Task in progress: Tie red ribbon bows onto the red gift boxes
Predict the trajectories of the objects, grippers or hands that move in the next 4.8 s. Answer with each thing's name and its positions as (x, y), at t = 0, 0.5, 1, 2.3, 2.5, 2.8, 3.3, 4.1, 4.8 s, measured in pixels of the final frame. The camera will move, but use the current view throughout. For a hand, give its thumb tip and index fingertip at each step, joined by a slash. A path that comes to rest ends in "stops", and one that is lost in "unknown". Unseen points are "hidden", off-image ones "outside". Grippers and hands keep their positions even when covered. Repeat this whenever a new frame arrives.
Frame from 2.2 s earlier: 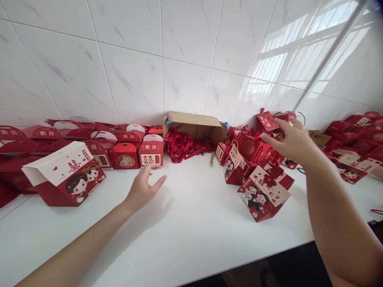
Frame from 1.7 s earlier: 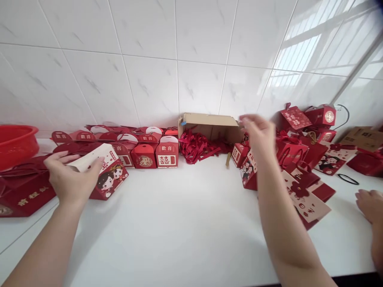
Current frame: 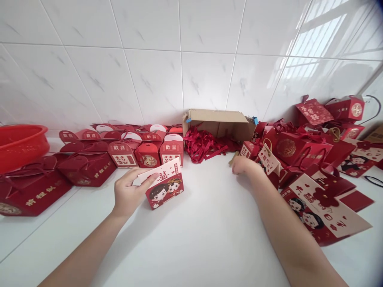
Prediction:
gold handle strap: (227, 155) (227, 155) (185, 185) (168, 204) (167, 203) (169, 203) (170, 213) (173, 222) (174, 193)
left hand: (156, 174)/(152, 174) (158, 175)/(149, 166) (178, 201)/(178, 203) (172, 200)/(171, 208) (171, 200)/(172, 205) (171, 201)/(174, 204) (165, 206)/(171, 205) (166, 204)/(168, 213) (160, 178)/(158, 171)

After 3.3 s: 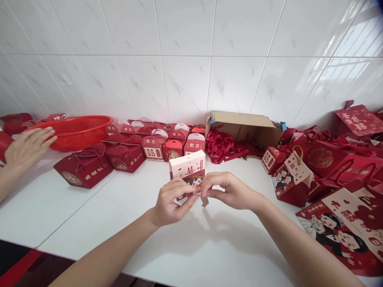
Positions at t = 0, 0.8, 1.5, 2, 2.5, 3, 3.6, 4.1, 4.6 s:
cream-topped bride and groom gift box: (188, 171) (188, 171) (191, 180) (195, 188) (198, 188) (201, 194) (212, 188) (223, 204) (223, 194)
gold handle strap: (204, 199) (206, 207) (207, 183) (202, 189) (202, 187) (191, 179) (191, 147) (206, 176) (207, 167)
left hand: (196, 193)/(201, 194) (197, 192)/(197, 200) (189, 169)/(187, 164) (193, 173)/(192, 175) (194, 178)/(193, 179) (196, 181)/(185, 169) (183, 136)/(179, 127) (213, 170)/(228, 165) (225, 170)/(233, 169)
right hand: (204, 193)/(203, 200) (202, 195)/(198, 204) (208, 169)/(208, 170) (204, 177)/(199, 178) (204, 174)/(204, 170) (203, 178)/(211, 183) (219, 176)/(227, 183) (235, 193)/(233, 197) (237, 181)/(235, 187)

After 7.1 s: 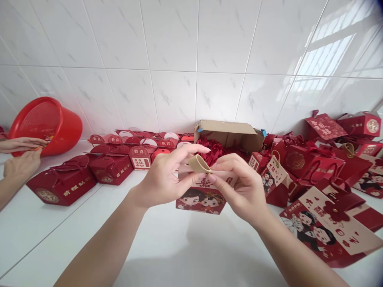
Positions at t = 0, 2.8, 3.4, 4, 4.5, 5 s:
small cartoon couple box with gold handle: (275, 180) (275, 180) (293, 176) (284, 182) stops
small red double-happiness gift box: (184, 147) (184, 147) (184, 147) (185, 157) (189, 169) (186, 183)
red ribbon strip: hidden hidden hidden hidden (210, 176) (216, 161)
right hand: (212, 178)/(211, 176) (298, 192)/(307, 195) (296, 182)/(305, 182) (225, 184)/(224, 171) (210, 178)/(209, 180) (224, 155)/(223, 158)

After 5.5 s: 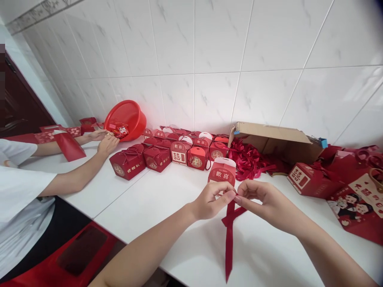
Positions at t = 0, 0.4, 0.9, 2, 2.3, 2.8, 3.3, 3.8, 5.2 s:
small red double-happiness gift box: (222, 175) (222, 175) (222, 175) (222, 175) (222, 175) (222, 175) (222, 175) (224, 178) (229, 186)
red ribbon strip: (230, 223) (230, 235) (241, 226) (248, 211) (277, 193) (309, 174) (349, 212) (367, 212) (321, 245)
left hand: (236, 193)/(235, 201) (240, 206)/(235, 215) (232, 186)/(236, 217) (242, 198)/(231, 207) (236, 189)/(228, 200) (238, 189)/(227, 198) (241, 236)/(231, 234) (214, 170)/(209, 165) (226, 177)/(216, 164)
right hand: (234, 197)/(240, 205) (236, 208)/(239, 208) (233, 206)/(239, 205) (255, 212)/(262, 223) (305, 187)/(311, 210) unknown

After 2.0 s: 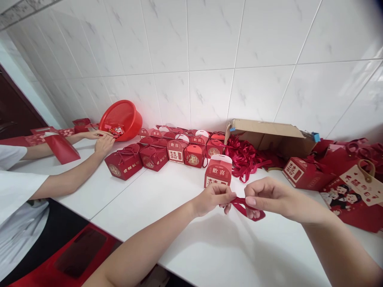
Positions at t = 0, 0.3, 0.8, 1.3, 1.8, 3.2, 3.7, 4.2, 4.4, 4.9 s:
small red double-happiness gift box: (218, 174) (218, 174) (218, 174) (218, 174) (220, 174) (225, 183) (226, 180) (234, 187) (237, 191) (241, 198)
red ribbon strip: (242, 206) (269, 187) (300, 168) (338, 202) (354, 200) (310, 234) (340, 246) (310, 246) (316, 254) (315, 262)
left hand: (237, 193)/(227, 203) (231, 185)/(224, 196) (233, 184)/(223, 194) (237, 230)/(228, 229) (210, 167)/(205, 162) (222, 174)/(212, 161) (223, 172)/(212, 161) (230, 176)/(219, 163) (232, 180)/(221, 165) (235, 183)/(226, 167)
right hand: (248, 206)/(256, 216) (295, 179)/(301, 201) unknown

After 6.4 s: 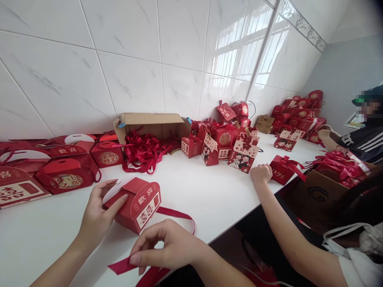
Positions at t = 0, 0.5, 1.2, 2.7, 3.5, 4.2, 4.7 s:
small red double-happiness gift box: (136, 204) (136, 205) (138, 207) (137, 212) (138, 216) (140, 216) (142, 215)
red ribbon strip: (183, 215) (183, 217) (149, 260) (155, 263) (152, 255) (157, 239) hidden
left hand: (127, 193)/(117, 180) (128, 193)/(118, 181) (128, 193)/(121, 182) (132, 199)/(127, 186) (134, 202)/(130, 187) stops
right hand: (129, 280)/(131, 264) (129, 272)/(132, 260) (156, 213)/(160, 224) (146, 205)/(153, 209) (143, 210)/(144, 207) (148, 220)/(143, 220) unknown

